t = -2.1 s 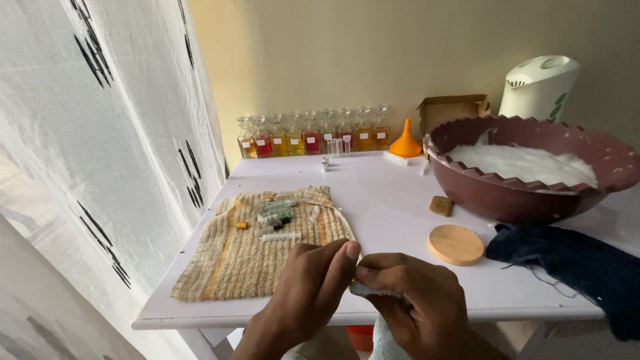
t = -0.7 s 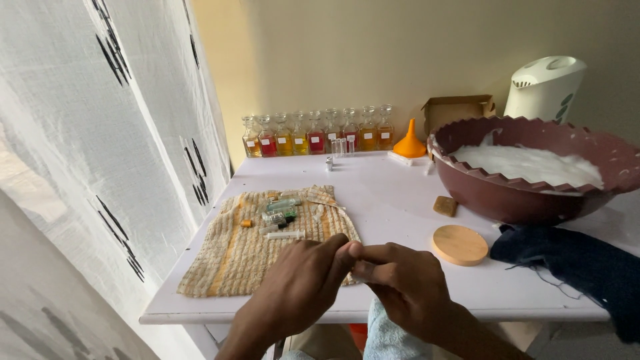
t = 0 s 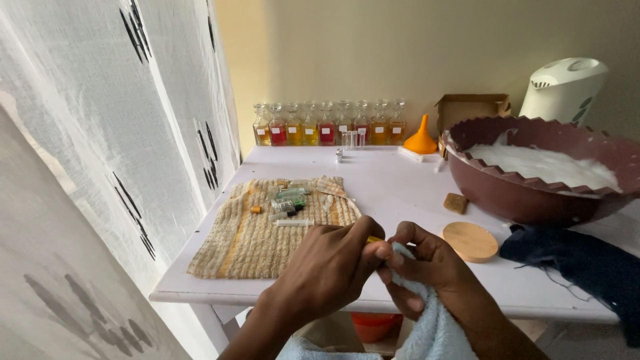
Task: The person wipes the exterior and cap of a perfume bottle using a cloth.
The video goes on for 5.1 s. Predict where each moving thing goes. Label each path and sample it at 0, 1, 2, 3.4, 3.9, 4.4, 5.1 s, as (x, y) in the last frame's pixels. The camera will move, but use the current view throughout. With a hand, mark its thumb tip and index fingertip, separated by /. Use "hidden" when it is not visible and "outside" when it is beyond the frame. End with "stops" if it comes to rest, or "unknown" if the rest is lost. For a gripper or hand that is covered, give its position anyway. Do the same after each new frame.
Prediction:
light blue cloth: (428, 322) (415, 326) (415, 315) (429, 319) (416, 323) (412, 319) (418, 313)
gold bottle cap: (374, 241) (383, 237) (389, 233) (382, 237) (377, 237) (382, 235) (383, 228)
left hand: (387, 247)/(372, 247) (383, 242)/(381, 236) (390, 233)/(382, 256) (381, 236)/(384, 242) (377, 230)/(373, 244) (384, 227)/(369, 258) (377, 224)/(379, 243)
right hand: (389, 256)/(401, 248) (389, 259)/(406, 251) (391, 259)/(408, 248) (398, 255)/(397, 234) (385, 264)/(395, 244) (386, 260)/(400, 253) (391, 255)/(403, 244)

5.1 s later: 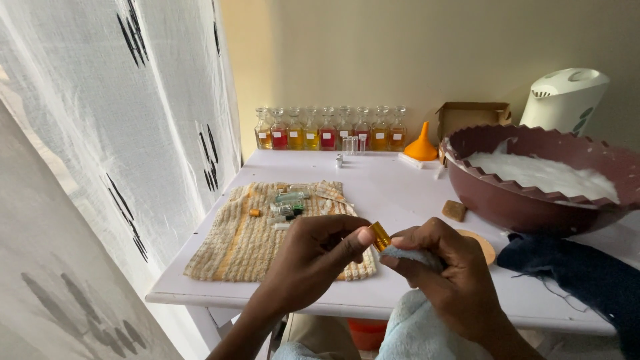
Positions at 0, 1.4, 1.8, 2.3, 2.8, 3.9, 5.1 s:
light blue cloth: (415, 322) (409, 310) (405, 318) (408, 330) (404, 329) (412, 329) (391, 342)
gold bottle cap: (380, 236) (367, 213) (361, 224) (377, 266) (380, 256) (368, 222) hidden
left hand: (374, 232)/(376, 250) (367, 227)/(364, 207) (370, 236)/(369, 222) (385, 252)/(372, 288) (385, 239)/(372, 277) (355, 221)/(369, 231) (349, 177)/(342, 168)
right hand: (388, 263)/(400, 251) (399, 249)/(413, 225) (381, 252)/(379, 223) (368, 279)/(365, 232) (364, 266)/(374, 226) (374, 250)/(393, 249) (343, 271)/(348, 262)

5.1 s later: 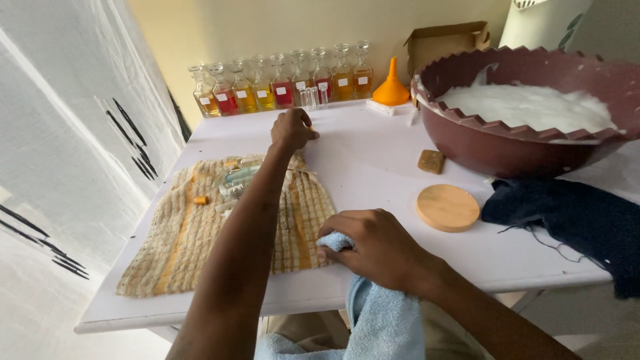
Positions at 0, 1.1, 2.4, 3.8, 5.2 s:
light blue cloth: (380, 320) (388, 314) (377, 316) (332, 307) (367, 279)
gold bottle cap: hidden (308, 130) (276, 142) stops
left hand: (319, 137)/(310, 127) (307, 130)/(305, 127) (201, 170)/(202, 190) (329, 245)/(322, 251) (219, 198)/(239, 197)
right hand: (320, 253)/(324, 242) (327, 259)/(330, 248) (339, 217)/(346, 218) (370, 243)/(365, 211) (372, 198)/(369, 182)

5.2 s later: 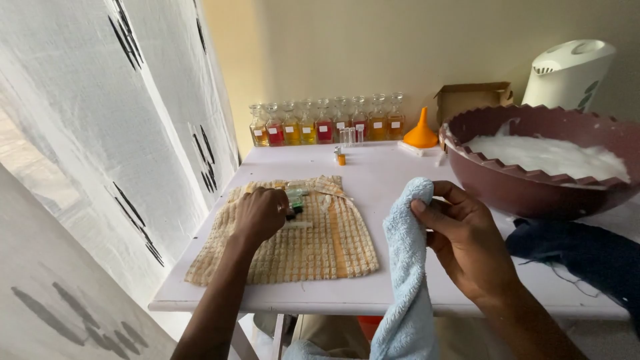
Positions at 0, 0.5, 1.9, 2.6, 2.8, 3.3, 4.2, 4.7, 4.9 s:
light blue cloth: (408, 275) (409, 274) (415, 297) (401, 310) (397, 315) (403, 313) (414, 304) (406, 303) (404, 304)
silver bottle cap: hidden (283, 195) (370, 221) (366, 225) (353, 216) (362, 228) (361, 229) (359, 237) (362, 243)
left hand: (274, 207)/(289, 208) (292, 197)/(294, 185) (370, 221)/(377, 214) (356, 213)/(375, 223) (345, 208)/(359, 221) (359, 221)/(371, 215) (368, 231)/(356, 225) (374, 241)/(364, 230) (378, 251)/(363, 233)
right hand: (416, 206)/(414, 194) (415, 208)/(413, 203) (388, 228)/(386, 200) (378, 229)/(378, 225) (355, 245)/(360, 208) (374, 233)/(370, 225) (386, 257)/(376, 237) (387, 247)/(385, 241) (389, 250)/(384, 247)

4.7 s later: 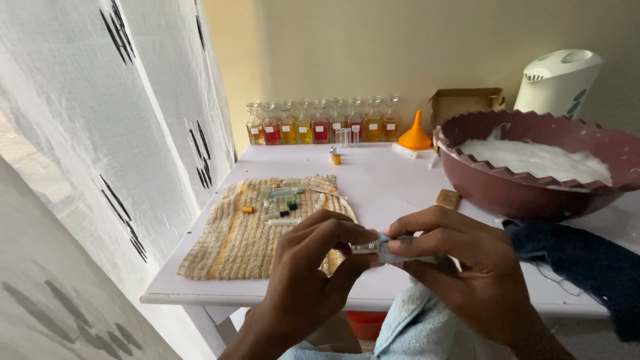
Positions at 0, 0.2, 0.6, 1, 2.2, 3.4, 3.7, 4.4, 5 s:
light blue cloth: (415, 320) (415, 322) (410, 316) (422, 312) (403, 319) (388, 312) (409, 313) (402, 319) (407, 314)
silver bottle cap: (364, 247) (367, 253) (366, 258) hidden (371, 246) (356, 227) (363, 232) (358, 237) (363, 241)
left hand: (382, 253)/(371, 241) (386, 263)/(370, 245) (384, 263)/(373, 248) (382, 264)/(379, 254) (389, 261)/(375, 241) (350, 222)/(365, 217) (368, 241)/(363, 230) (354, 223)/(341, 259) (372, 247)/(363, 243)
right hand: (395, 260)/(393, 254) (399, 263)/(393, 260) (398, 257)/(391, 249) (389, 264)/(387, 245) (391, 254)/(392, 249) (378, 252)/(378, 236) (397, 241)/(383, 235) (381, 255)/(369, 249) (389, 244)/(386, 234)

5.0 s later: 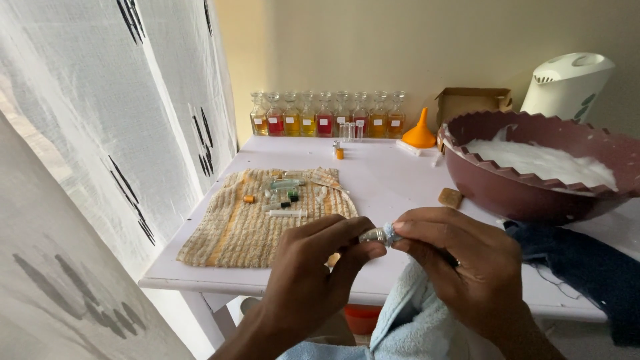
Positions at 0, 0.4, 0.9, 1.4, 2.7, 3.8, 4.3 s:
light blue cloth: (415, 312) (421, 316) (421, 309) (397, 313) (377, 317) (432, 323) (393, 324)
silver bottle cap: (373, 236) (384, 243) (375, 240) (364, 215) (350, 209) (376, 236) (346, 239)
left hand: (383, 243)/(372, 238) (385, 251)/(377, 239) (373, 243)/(380, 228) (360, 211)/(360, 227) (360, 210)/(362, 214) (369, 230)/(381, 223) (311, 192)/(356, 179)
right hand: (399, 240)/(396, 230) (394, 252)/(402, 249) (388, 244)/(406, 236) (372, 228)/(375, 218) (351, 252)/(377, 217) (391, 240)/(380, 239) (368, 246)/(363, 233)

